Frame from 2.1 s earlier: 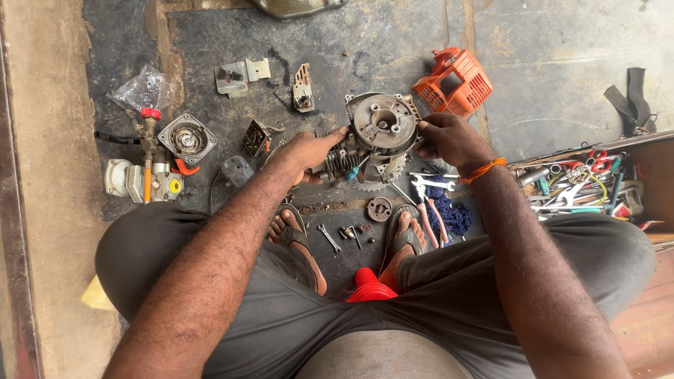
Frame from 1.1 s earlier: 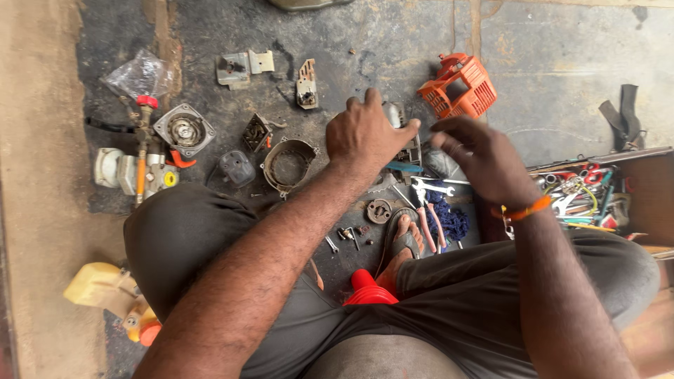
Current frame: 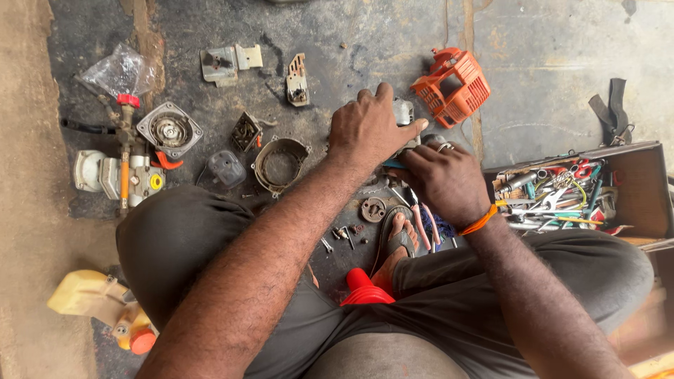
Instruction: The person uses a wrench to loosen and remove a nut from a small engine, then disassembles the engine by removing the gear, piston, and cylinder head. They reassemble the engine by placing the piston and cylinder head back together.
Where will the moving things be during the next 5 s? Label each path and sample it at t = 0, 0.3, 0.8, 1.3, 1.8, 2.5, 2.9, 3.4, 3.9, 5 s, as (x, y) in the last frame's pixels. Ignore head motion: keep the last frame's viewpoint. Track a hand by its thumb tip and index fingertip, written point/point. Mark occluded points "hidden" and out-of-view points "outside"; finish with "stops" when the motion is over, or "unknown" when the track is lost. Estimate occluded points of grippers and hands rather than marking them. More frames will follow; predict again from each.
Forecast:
small metal engine with flywheel: (398, 139) (400, 137) (400, 135) (390, 151) (386, 152) (401, 145) (388, 146) (383, 143) (370, 124) (363, 129)
teal T-handle wrench: (394, 164) (396, 158) (393, 147) (498, 116) (408, 184) (322, 249) stops
left hand: (421, 124)/(379, 89) (421, 119)/(379, 91) (425, 116)/(379, 91) (415, 123)/(373, 90) (409, 114)/(366, 76) (421, 115)/(380, 81) (412, 124)/(370, 89) (403, 139)/(366, 76) (391, 90)/(349, 51) (391, 104)/(349, 47)
right hand: (391, 177)/(411, 165) (399, 170)/(413, 158) (407, 165)/(419, 154) (487, 114)/(490, 110) (385, 201)/(387, 190) (380, 211)/(394, 212) (435, 131)/(423, 143) (412, 131)/(396, 147) (420, 109)/(401, 129) (409, 165)/(411, 115)

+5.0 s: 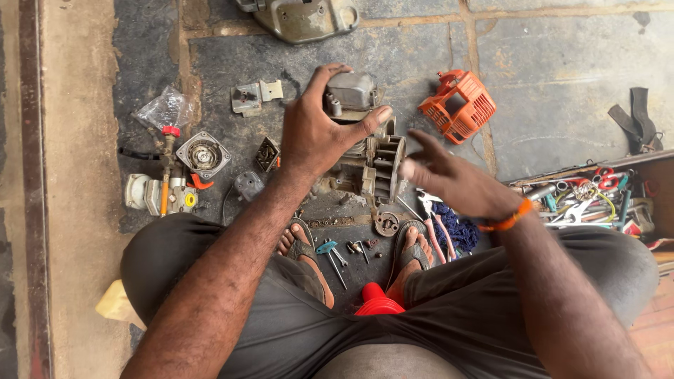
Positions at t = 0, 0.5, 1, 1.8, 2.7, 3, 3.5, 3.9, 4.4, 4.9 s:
small metal engine with flywheel: (363, 142) (361, 132) (350, 124) (361, 133) (372, 141) (379, 141) (380, 142) (378, 143) (377, 147) (375, 149)
left hand: (386, 118)/(348, 72) (392, 120)/(349, 53) (375, 107)/(329, 43) (392, 127)/(351, 60) (404, 151)/(368, 75) (408, 152)/(370, 71) (407, 154)/(366, 74) (407, 163)/(368, 81) (404, 164)/(366, 84) (401, 161)/(367, 87)
right hand: (405, 172)/(412, 130) (382, 211)/(407, 120) (401, 171)/(398, 147) (386, 195)/(401, 145) (403, 160)/(372, 181) (412, 160)/(382, 178) (412, 169)/(394, 178) (395, 201)/(399, 158) (411, 168)/(383, 195) (414, 157)/(381, 224)

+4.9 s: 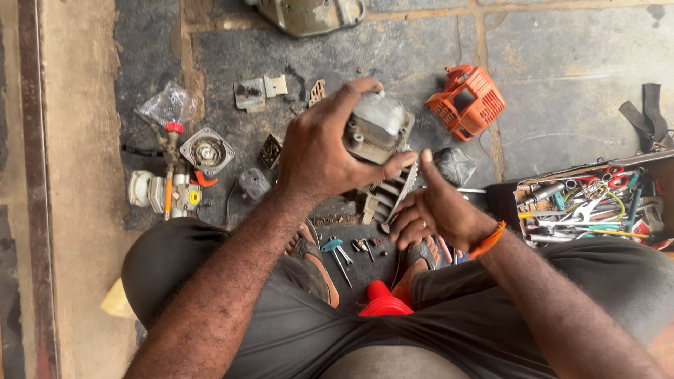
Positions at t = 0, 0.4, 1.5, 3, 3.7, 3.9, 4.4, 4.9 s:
left hand: (411, 160)/(377, 84) (411, 152)/(374, 80) (418, 154)/(384, 79) (411, 145)/(375, 76) (414, 154)/(382, 85) (416, 151)/(383, 84) (416, 154)/(383, 87) (409, 143)/(373, 78)
right hand: (422, 156)/(387, 222) (395, 199)/(403, 154) (415, 178)/(414, 154) (400, 223)/(431, 147) (407, 185)/(411, 154) (422, 162)/(426, 157) (411, 185)/(418, 151) (401, 216)/(414, 157)

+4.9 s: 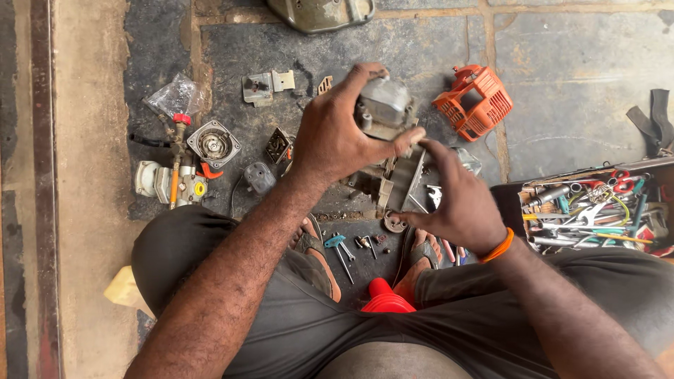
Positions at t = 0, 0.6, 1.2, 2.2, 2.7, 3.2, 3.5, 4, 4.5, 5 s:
small metal engine with flywheel: (388, 142) (390, 146) (389, 154) (397, 143) (394, 149) (391, 147) (397, 156) (398, 153) (400, 157) (401, 157)
left hand: (416, 140)/(383, 74) (420, 144)/(388, 80) (415, 142)/(386, 89) (417, 132)/(389, 84) (390, 132)/(369, 95) (387, 126)/(363, 91) (398, 140)/(376, 98) stops
right hand: (405, 213)/(420, 154) (410, 184)/(409, 171) (419, 179)/(413, 184) (422, 171)/(438, 150) (397, 198)/(439, 142) (403, 192)/(442, 140) (404, 214)/(432, 145) (393, 202)/(441, 145) (399, 177)/(442, 181) (405, 170)/(437, 184)

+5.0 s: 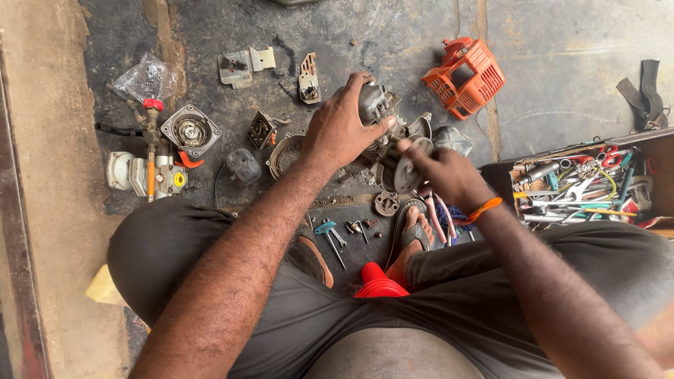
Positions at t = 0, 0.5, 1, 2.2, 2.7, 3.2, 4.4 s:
right hand: (396, 152)/(429, 165) (399, 154)/(422, 155) (398, 160)/(422, 149) (400, 157)/(431, 141) (391, 191)/(431, 122) (402, 163)/(432, 155) (401, 197)/(436, 122)

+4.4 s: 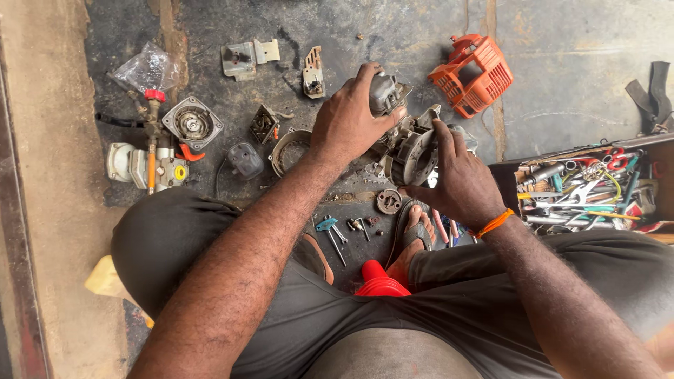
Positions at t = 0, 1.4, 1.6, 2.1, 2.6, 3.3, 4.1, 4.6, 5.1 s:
small metal engine with flywheel: (400, 132) (387, 126) (380, 125) (378, 123) (393, 121) (396, 135) (408, 137) (400, 139) (400, 141)
left hand: (402, 111)/(375, 65) (377, 102)/(349, 63) (370, 99)/(345, 65) (367, 94)/(331, 61) (383, 99)/(357, 50) (407, 136)/(411, 66) (413, 160)/(405, 86) (409, 145)/(403, 89) (408, 148)/(402, 88)
right hand: (404, 196)/(442, 120) (391, 180)/(436, 106) (417, 144)/(440, 104) (438, 123)/(419, 140) (465, 98)/(423, 127) (457, 105)/(420, 132) (443, 103)/(424, 112) (437, 113)/(425, 125) (437, 118)/(418, 136)

